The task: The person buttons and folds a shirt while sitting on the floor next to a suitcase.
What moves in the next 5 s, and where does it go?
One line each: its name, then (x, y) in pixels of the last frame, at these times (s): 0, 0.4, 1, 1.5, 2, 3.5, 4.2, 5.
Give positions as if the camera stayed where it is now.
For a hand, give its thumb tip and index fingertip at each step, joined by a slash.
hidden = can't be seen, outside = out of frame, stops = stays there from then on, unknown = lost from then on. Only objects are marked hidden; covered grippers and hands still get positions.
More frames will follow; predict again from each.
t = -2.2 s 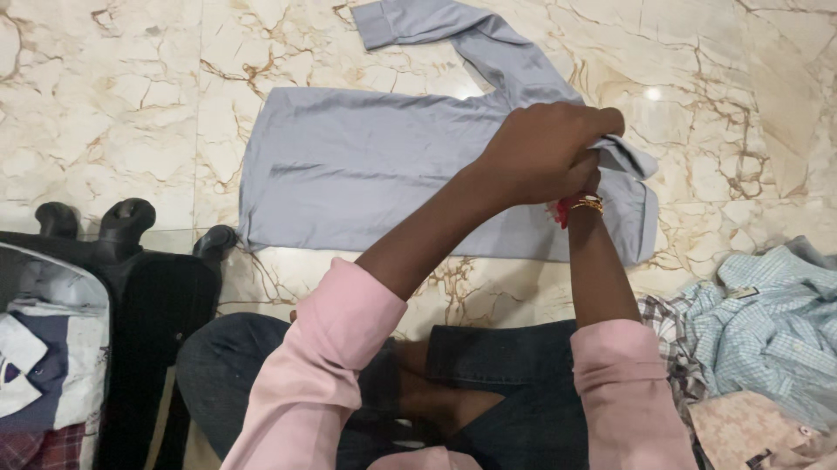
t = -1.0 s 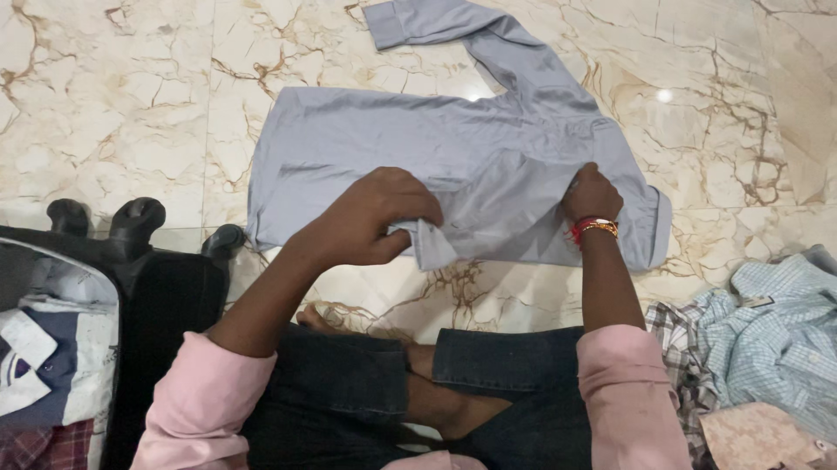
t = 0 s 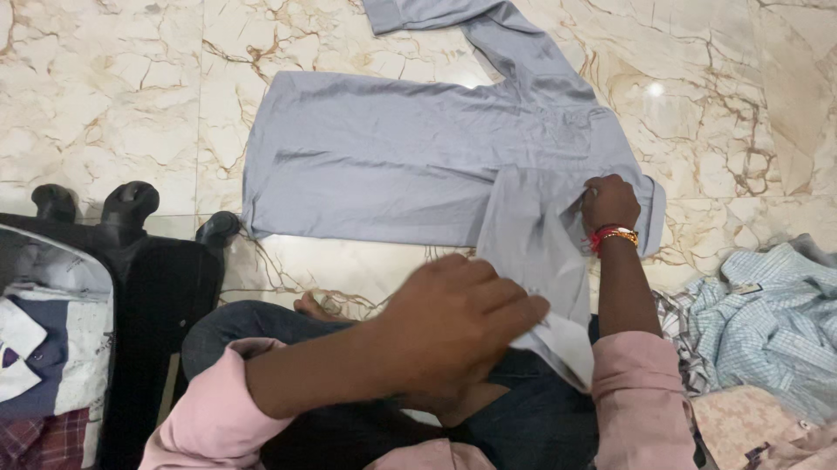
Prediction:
left hand: (496, 338)/(534, 307) (533, 405)/(547, 384) (542, 420)/(555, 403) (553, 334)/(566, 309) (453, 147)/(459, 164) (320, 189)/(319, 193) (370, 191)/(358, 160) (405, 197)/(384, 164)
right hand: (591, 192)/(586, 187) (594, 197)/(587, 194) (584, 200)/(582, 186) (565, 218)/(565, 204) (578, 234)/(570, 223) (563, 208)/(571, 187) (467, 221)/(477, 192) (487, 204)/(506, 173)

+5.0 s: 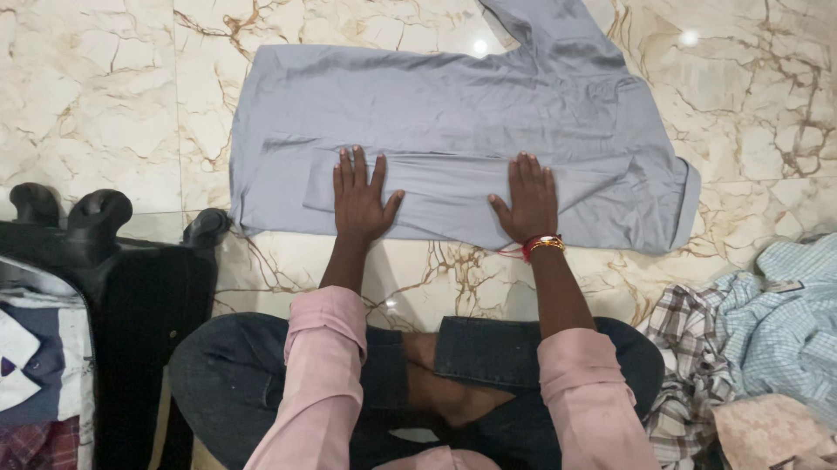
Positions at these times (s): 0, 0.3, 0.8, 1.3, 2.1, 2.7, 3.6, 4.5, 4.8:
light blue-grey long-sleeved shirt: (463, 144) (463, 143) (457, 141) (459, 143) (459, 142) (457, 130) (456, 143) (447, 170) (444, 178)
left hand: (402, 191)/(380, 154) (395, 184)/(360, 150) (337, 163)/(293, 141) (311, 156)/(256, 147) (341, 128)/(300, 105) (325, 65)/(315, 33) (338, 73)/(334, 57) (295, 146)/(291, 132) (296, 173)/(289, 153)
right hand: (491, 196)/(514, 162) (530, 186)/(560, 157) (553, 176)/(591, 153) (556, 175)/(591, 153) (553, 160)/(584, 138) (554, 65)/(586, 39) (564, 48)/(571, 59) (630, 99)/(625, 109) (640, 118)/(636, 124)

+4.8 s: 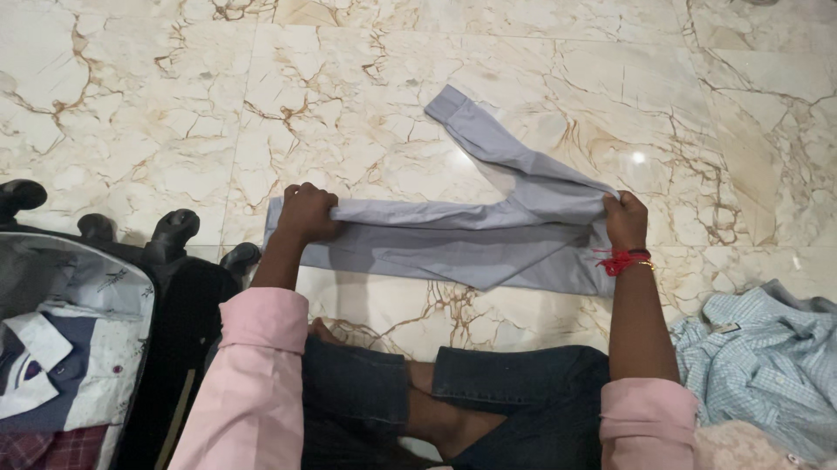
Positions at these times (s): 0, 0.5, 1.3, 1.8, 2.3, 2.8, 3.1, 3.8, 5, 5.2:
light blue-grey long-sleeved shirt: (455, 238) (455, 241) (458, 245) (458, 242) (454, 259) (455, 257) (456, 258) (455, 260) (449, 256) (443, 257)
left hand: (338, 229)/(333, 214) (343, 253)/(330, 229) (328, 252)/(325, 235) (388, 275)/(391, 269) (382, 288)/(384, 279) (386, 290)/(385, 280) (385, 291)/(385, 281) (400, 283)/(397, 274) (507, 271)/(521, 253) (491, 255)/(498, 250)
right hand: (606, 196)/(603, 201) (614, 231)/(610, 233) (563, 284)/(574, 273) (480, 279)/(478, 268) (496, 272)/(501, 263) (532, 265)/(548, 258) (553, 254)/(559, 249) (574, 257)/(576, 251) (512, 268)/(508, 265) (509, 265)/(508, 262)

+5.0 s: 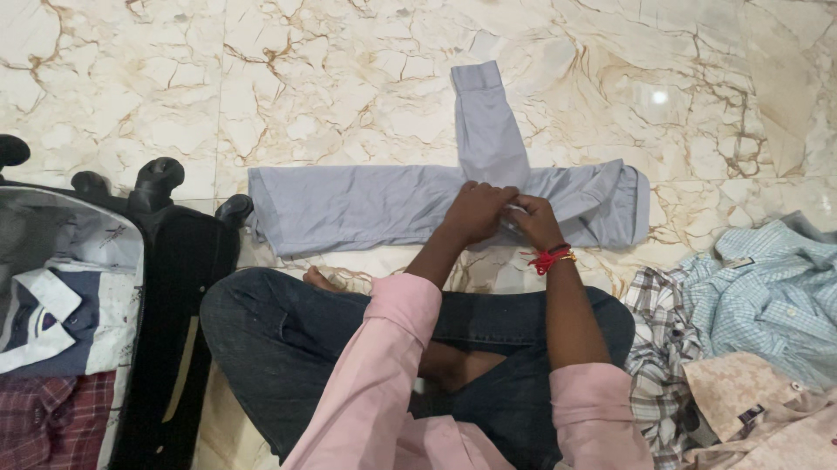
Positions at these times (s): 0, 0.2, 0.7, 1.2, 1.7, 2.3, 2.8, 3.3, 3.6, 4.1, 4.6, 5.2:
left hand: (500, 215)/(514, 196) (484, 200)/(491, 194) (481, 209)/(486, 189) (440, 167)/(455, 146) (372, 148)/(380, 136) (329, 168)/(334, 162) (312, 158)/(306, 158) (295, 154)/(296, 155) (315, 180)/(316, 184) (409, 392)/(424, 381) outside (333, 130)/(344, 137)
right hand: (507, 213)/(502, 211) (503, 210)/(502, 207) (523, 190)/(525, 186) (544, 182)/(546, 180) (552, 179)/(555, 177) (555, 180)/(558, 179) (535, 193)/(541, 190) (533, 223)/(530, 210) (544, 243)/(543, 232) (565, 246)/(560, 245) (581, 236)/(570, 237) (578, 207)/(581, 194)

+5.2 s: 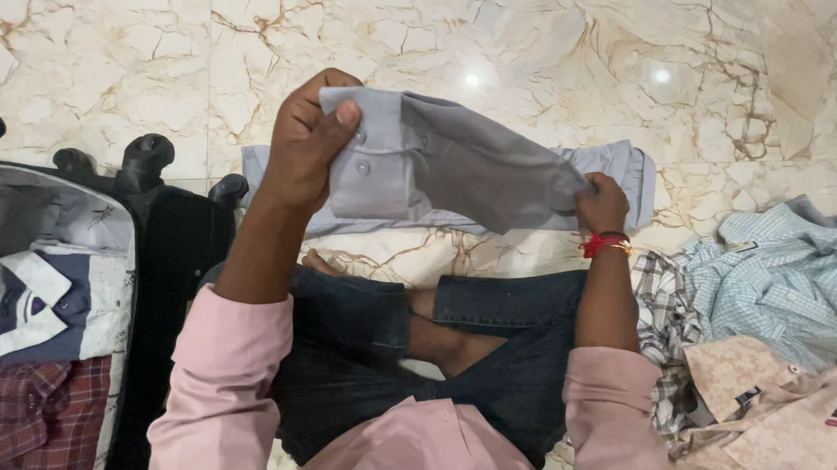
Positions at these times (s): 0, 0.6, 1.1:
left hand: (351, 109)/(360, 116) (406, 126)/(404, 122) unknown
right hand: (584, 192)/(587, 178) (585, 190)/(579, 186) (610, 189)/(609, 185)

